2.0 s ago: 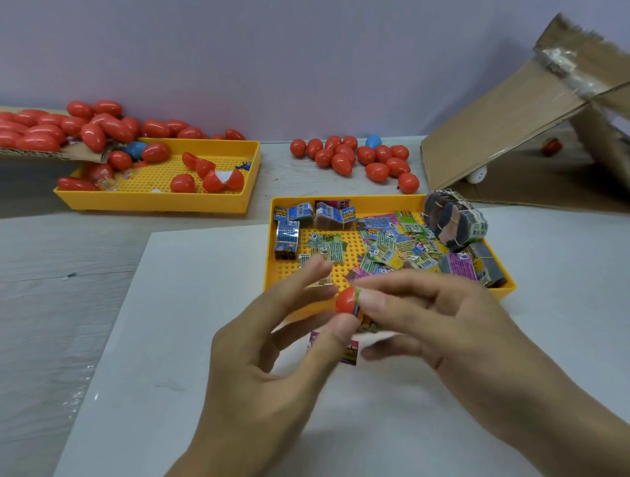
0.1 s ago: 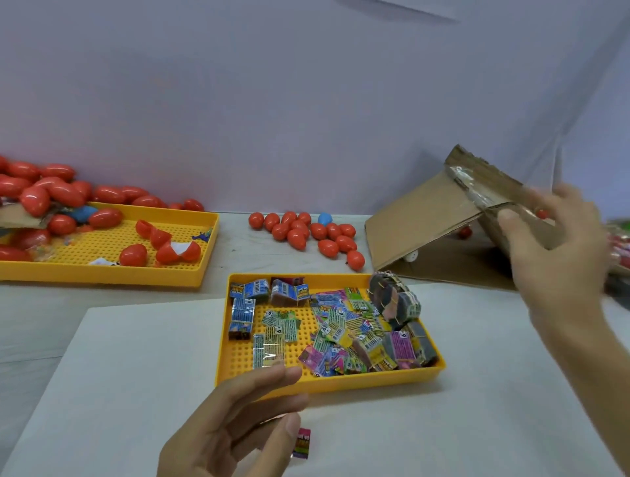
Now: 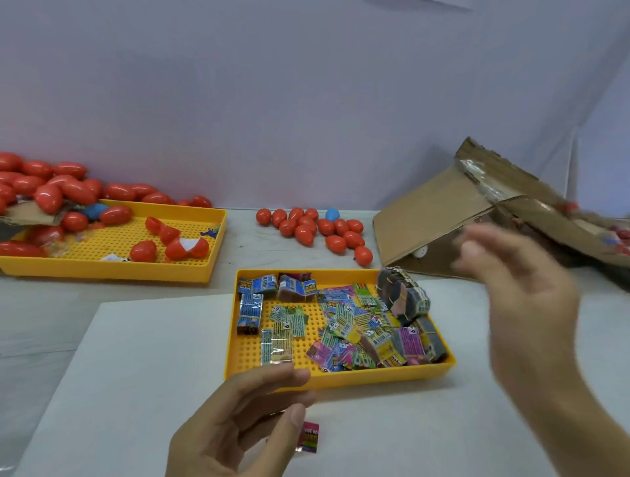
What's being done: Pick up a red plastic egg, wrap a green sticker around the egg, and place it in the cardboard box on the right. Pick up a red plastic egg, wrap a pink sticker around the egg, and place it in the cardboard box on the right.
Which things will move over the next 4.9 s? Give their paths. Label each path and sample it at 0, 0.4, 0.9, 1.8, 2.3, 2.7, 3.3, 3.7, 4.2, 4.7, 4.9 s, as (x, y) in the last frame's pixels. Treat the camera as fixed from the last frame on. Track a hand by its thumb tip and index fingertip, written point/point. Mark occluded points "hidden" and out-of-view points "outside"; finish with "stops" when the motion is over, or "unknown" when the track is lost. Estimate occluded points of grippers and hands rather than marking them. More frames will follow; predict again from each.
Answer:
red plastic egg: (304, 235) (304, 235) (308, 237) (301, 415) (304, 396) (304, 397) (298, 396) (305, 413) (305, 416) (246, 383) (238, 397)
pink sticker sleeve: (305, 437) (305, 437) (305, 437) (305, 437) (305, 437) (305, 437) (305, 437) (305, 437) (305, 437) (286, 440) (292, 404)
left hand: (303, 437)/(300, 380) (288, 317)/(292, 306) (303, 232)/(311, 226) (324, 455)/(306, 384) (314, 431)/(288, 386) (315, 438)/(300, 380) (283, 406)/(290, 375) (306, 397)/(292, 407) (304, 397)/(296, 417) (248, 389)/(234, 374) (232, 401)/(245, 388)
right hand: (466, 252)/(462, 235) (307, 395)/(283, 406) (300, 392)/(288, 408) (322, 383)/(325, 458) (324, 383)/(322, 440) (323, 377)/(326, 438) (309, 423)/(312, 410) (323, 396)/(331, 445) (324, 389)/(322, 446) (300, 447)/(291, 425) (311, 418)/(307, 416)

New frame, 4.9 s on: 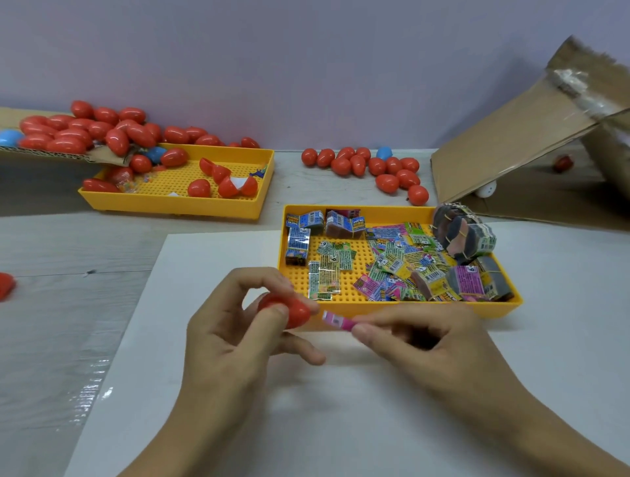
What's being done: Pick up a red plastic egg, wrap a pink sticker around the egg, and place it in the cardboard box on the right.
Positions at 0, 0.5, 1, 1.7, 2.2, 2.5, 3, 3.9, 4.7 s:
red plastic egg: (287, 310) (298, 343) (294, 349) (306, 366) (291, 347) (297, 355) (294, 355) (323, 328) (329, 350)
pink sticker sleeve: (340, 321) (339, 320) (345, 325) (355, 355) (353, 315) (353, 335) (351, 334) (360, 317) (366, 347)
left hand: (281, 310)/(294, 300) (346, 331)/(354, 333) (353, 343)/(345, 347) (363, 355)/(354, 372) (346, 334)/(343, 345) (355, 350)/(345, 354) (352, 348)/(343, 350) (349, 353)/(341, 309) (355, 369)/(353, 326)
right hand: (358, 336)/(354, 335) (357, 327)/(365, 355) (357, 357)/(344, 337) (357, 361)/(346, 309) (376, 327)/(373, 304) (360, 344)/(346, 305) (361, 338)/(362, 329) (368, 346)/(358, 333) (376, 337)/(382, 379)

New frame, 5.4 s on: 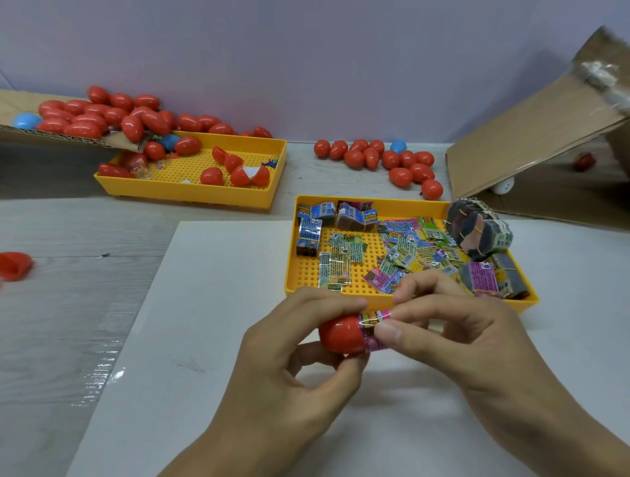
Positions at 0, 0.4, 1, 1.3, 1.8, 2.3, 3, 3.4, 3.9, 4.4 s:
red plastic egg: (346, 333) (349, 331) (349, 329) (348, 328) (351, 324) (368, 337) (376, 336) (382, 342) (378, 339) (359, 335)
pink sticker sleeve: (375, 329) (378, 326) (376, 326) (372, 325) (379, 325) (391, 345) (391, 346) (390, 346) (375, 339) (362, 336)
left hand: (366, 350)/(374, 301) (362, 343)/(375, 282) (371, 342)/(368, 278) (374, 344)/(362, 273) (368, 339)/(361, 279) (383, 352)/(369, 291) (378, 357)/(374, 289) (376, 353)/(381, 295) (378, 354)/(376, 302) (371, 351)/(370, 306)
right hand: (376, 350)/(380, 338) (378, 344)/(383, 338) (385, 340)/(374, 339) (382, 343)/(372, 343) (404, 308)/(379, 332) (395, 350)/(377, 314) (386, 328)/(372, 316) (387, 328)/(372, 317) (384, 313)/(373, 313) (392, 327)/(373, 329)

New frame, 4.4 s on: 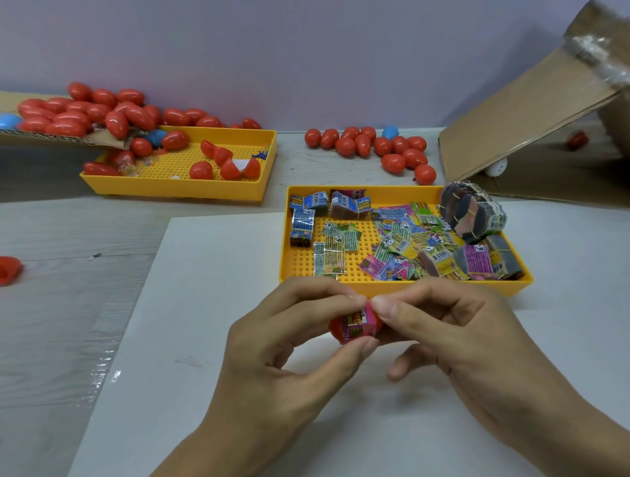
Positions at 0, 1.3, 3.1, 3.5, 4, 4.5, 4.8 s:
red plastic egg: (354, 323) (354, 305) hidden hidden hidden hidden hidden
pink sticker sleeve: (357, 323) (353, 304) hidden hidden hidden hidden hidden
red plastic egg: (345, 147) (345, 147) (345, 147) (348, 141) (394, 112) (377, 301) (367, 305)
left hand: (367, 337)/(364, 293) (356, 319)/(356, 285) (355, 272)/(352, 282) (349, 148)/(346, 136) (390, 115)/(393, 98) (378, 323)/(368, 273) (367, 323)/(355, 272)
right hand: (386, 313)/(368, 315) (379, 321)/(374, 303) (369, 280)/(365, 328) (363, 281)/(365, 335) (366, 267)/(378, 321) (416, 243)/(392, 328) (382, 260)/(379, 330)

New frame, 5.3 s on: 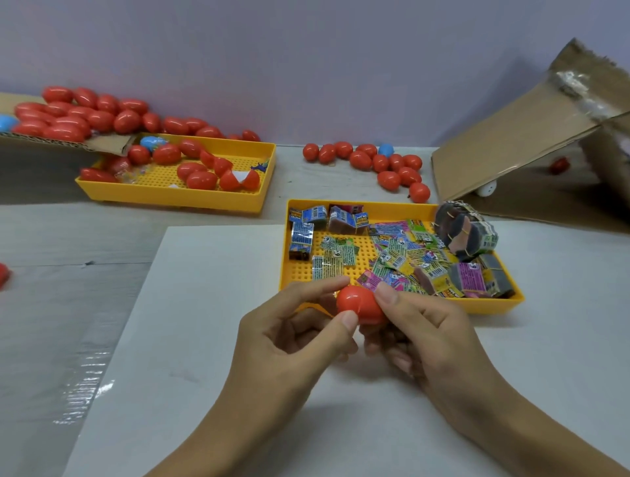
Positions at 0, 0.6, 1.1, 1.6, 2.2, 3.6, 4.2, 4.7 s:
red plastic egg: (361, 304) (353, 318) (357, 312) (347, 311) (334, 311) (291, 329) (284, 324) (304, 338)
pink sticker sleeve: (370, 280) (370, 280) (370, 280) (370, 280) hidden (345, 316) (335, 310) (363, 315)
left hand: (355, 322)/(355, 279) (332, 307)/(352, 297) (362, 337)/(356, 290) (360, 332)/(350, 293) (350, 325)/(342, 288) (348, 299)/(349, 310) (337, 296)/(337, 301) (358, 310)/(369, 314)
right hand: (383, 288)/(363, 335) (350, 345)/(357, 303) (387, 315)/(375, 290) (397, 283)/(390, 271) (373, 316)/(375, 306) (365, 332)/(368, 306) (346, 354)/(353, 309) (351, 344)/(348, 348)

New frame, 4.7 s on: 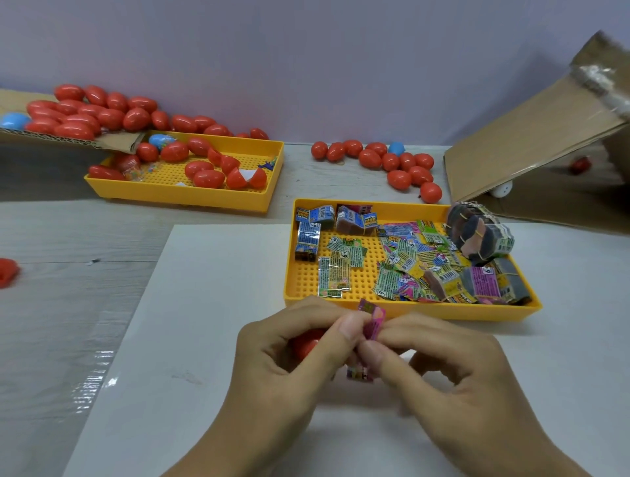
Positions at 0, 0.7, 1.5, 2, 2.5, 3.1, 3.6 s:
red plastic egg: (308, 345) (311, 347) (321, 351) (324, 355) (329, 357) (326, 356) (318, 324)
pink sticker sleeve: (370, 320) (374, 329) (380, 351) (383, 344) (388, 339) (376, 325) (378, 320)
left hand: (365, 317)/(376, 320) (377, 343)/(368, 345) (374, 354)/(364, 309) (374, 363)/(359, 316) (385, 361)/(368, 328) (379, 351)/(376, 332) (348, 347)/(339, 308)
right hand: (357, 351)/(354, 355) (378, 353)/(375, 362) (375, 352)/(371, 293) (394, 348)/(430, 333) (370, 347)/(376, 348) (395, 320)/(388, 312) (379, 336)/(393, 299)

